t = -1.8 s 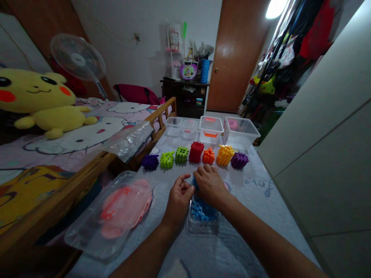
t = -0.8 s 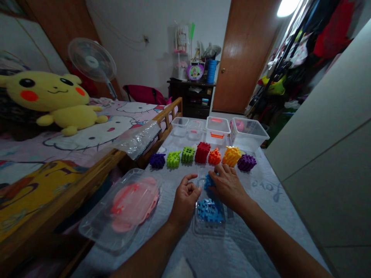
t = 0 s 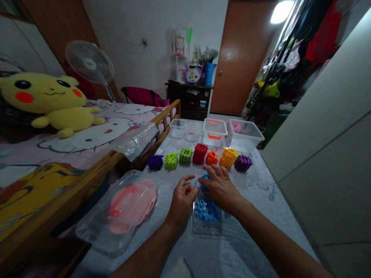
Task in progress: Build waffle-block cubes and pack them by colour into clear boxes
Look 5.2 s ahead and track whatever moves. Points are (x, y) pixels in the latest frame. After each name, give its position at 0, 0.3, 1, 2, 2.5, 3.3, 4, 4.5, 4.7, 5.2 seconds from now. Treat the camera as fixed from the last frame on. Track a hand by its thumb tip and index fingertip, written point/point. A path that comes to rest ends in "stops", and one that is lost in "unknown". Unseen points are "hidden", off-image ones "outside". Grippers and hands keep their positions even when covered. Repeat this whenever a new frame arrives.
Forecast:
right hand: (206, 189)/(200, 183) (201, 189)/(200, 188) (216, 202)/(214, 206) (224, 184)/(217, 180) (220, 191)/(216, 183) (212, 193)/(212, 179) (208, 189)/(208, 177) stops

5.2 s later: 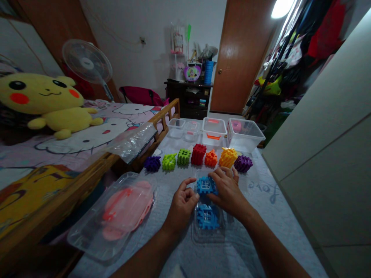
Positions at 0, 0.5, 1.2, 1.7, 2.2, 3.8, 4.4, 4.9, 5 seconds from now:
clear lid with red handle: (115, 214) (115, 214) (115, 214) (115, 214) (115, 214) (128, 216) (136, 219) stops
pink plastic lid: (128, 208) (128, 208) (128, 208) (128, 208) (128, 208) (128, 208) (128, 208) (144, 213) (147, 213)
left hand: (201, 194)/(196, 181) (201, 193)/(196, 180) (200, 193)/(195, 180) (199, 191)/(194, 179) (172, 190)/(173, 176) (130, 190)/(126, 184) (141, 190)/(139, 187) stops
right hand: (209, 192)/(208, 180) (210, 224)/(206, 207) (215, 185)/(209, 185) (222, 182)/(214, 176) (232, 184)/(229, 180) (250, 185)/(248, 181) (159, 253)/(161, 227) (152, 239)/(154, 224) (148, 229)/(152, 216)

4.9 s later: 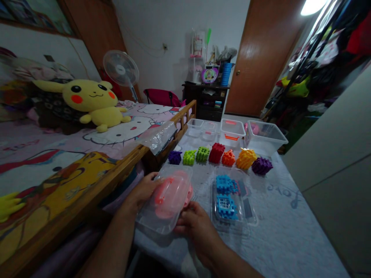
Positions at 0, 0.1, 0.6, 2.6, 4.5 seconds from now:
clear lid with red handle: (165, 198) (166, 200) (158, 197) hidden (186, 184)
pink plastic lid: (174, 195) (175, 196) (154, 184) stops
left hand: (167, 178)/(166, 176) (168, 179)/(166, 176) (159, 177)/(157, 175) unknown
right hand: (180, 217)/(180, 206) (177, 209)/(178, 200) (196, 215)/(200, 205) (246, 187)/(246, 180) (242, 187)/(239, 182)

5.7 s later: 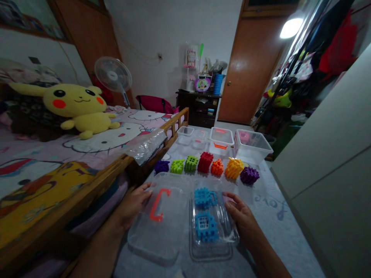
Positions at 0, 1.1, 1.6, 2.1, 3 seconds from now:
blue waffle-block cube: (205, 198) (204, 198) (203, 198) (202, 190) (202, 189)
blue waffle-block cube with white window: (206, 226) (206, 227) (205, 226) (201, 221) (198, 219)
clear rectangular plastic box: (212, 216) (212, 218) (212, 216) (209, 210) (206, 211)
left hand: (157, 191)/(159, 183) (201, 213)/(193, 209) (200, 213)/(191, 213) (194, 210)/(188, 206) (192, 206)/(183, 205)
right hand: (226, 202)/(224, 195) (225, 203)/(224, 197) (225, 203)/(224, 197) (228, 205)/(223, 195) (229, 211)/(224, 201)

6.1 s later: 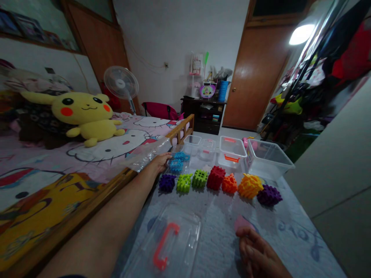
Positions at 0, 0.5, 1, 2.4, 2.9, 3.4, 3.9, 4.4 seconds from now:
right hand: (244, 246)/(237, 237) (245, 246)/(237, 238) (244, 247)/(236, 238) (242, 242)/(236, 237) (224, 193)/(221, 193) (198, 150)/(198, 146) (194, 148)/(196, 145) (195, 141)/(197, 140)

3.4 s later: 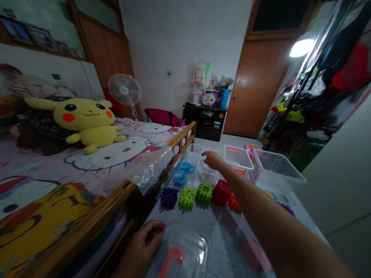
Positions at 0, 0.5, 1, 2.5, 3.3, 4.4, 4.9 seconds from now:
small clear square box: (195, 153) (195, 152) (197, 147) (238, 245) (230, 243) stops
left hand: (164, 232)/(165, 229) (168, 234)/(176, 226) (168, 226)/(173, 227) (164, 232)/(169, 220) (166, 228)/(166, 218) stops
right hand: (202, 160)/(202, 156) (198, 158)/(199, 154) (199, 150)/(200, 149) (262, 277)/(255, 265) outside/(257, 252) (283, 227)/(282, 195) (280, 225)/(272, 203)

